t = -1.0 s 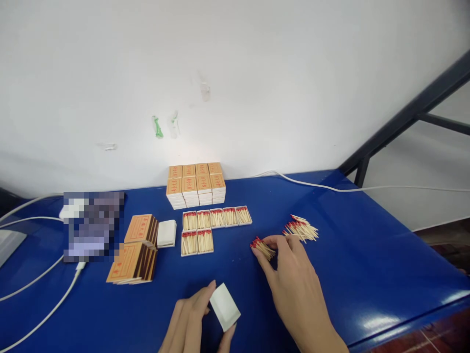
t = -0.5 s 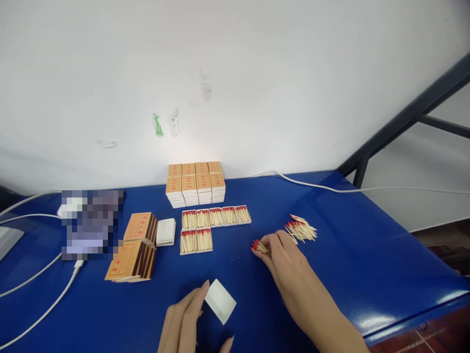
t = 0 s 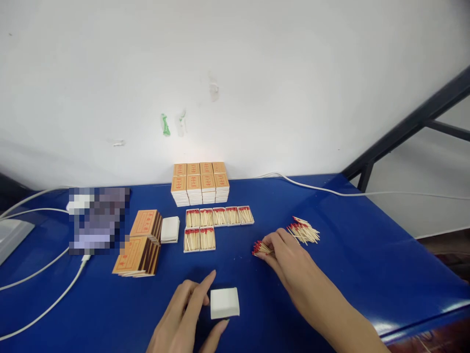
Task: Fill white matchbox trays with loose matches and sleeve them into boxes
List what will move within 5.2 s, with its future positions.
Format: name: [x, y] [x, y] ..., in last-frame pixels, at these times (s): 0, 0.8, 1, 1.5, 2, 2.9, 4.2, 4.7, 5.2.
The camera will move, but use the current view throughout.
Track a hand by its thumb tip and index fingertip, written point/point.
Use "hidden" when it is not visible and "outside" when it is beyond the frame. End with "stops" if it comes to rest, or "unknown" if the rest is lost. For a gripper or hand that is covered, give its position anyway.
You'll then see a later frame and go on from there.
white matchbox tray: [225, 303] [229, 291] [231, 291] [232, 291] [232, 290] [232, 289] [230, 288] [229, 292] [222, 294]
bunch of red-tipped matches: [262, 249] [229, 287] [230, 290] [232, 291] [232, 290] [232, 289] [230, 289] [229, 292] [222, 294]
small cluster of a few red-tipped matches: hidden [261, 253] [261, 253] [261, 253] [261, 253] [261, 253] [231, 284] hidden hidden
left hand: [220, 314]/[217, 272] [224, 295]/[229, 280] [225, 297]/[228, 281] [224, 300]/[229, 277] [224, 302]/[230, 283] unknown
right hand: [263, 249]/[265, 258] [249, 303]/[235, 301] [253, 293]/[231, 300] [238, 291]/[233, 290] [236, 304]/[231, 286] [248, 294]/[239, 268] [244, 292]/[234, 295] [241, 297]/[232, 273] [251, 304]/[226, 271]

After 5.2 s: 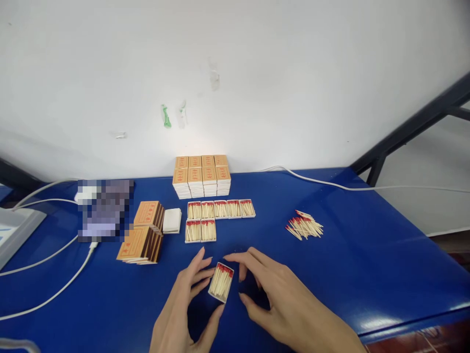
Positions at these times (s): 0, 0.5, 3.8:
white matchbox tray: [221, 282] [224, 285] [223, 230]
bunch of red-tipped matches: [221, 282] [224, 285] [223, 230]
left hand: [212, 296]/[203, 253] [198, 297]/[200, 255] [192, 270]/[189, 247]
right hand: [249, 293]/[225, 261] [235, 298]/[232, 278] [233, 242]/[225, 226]

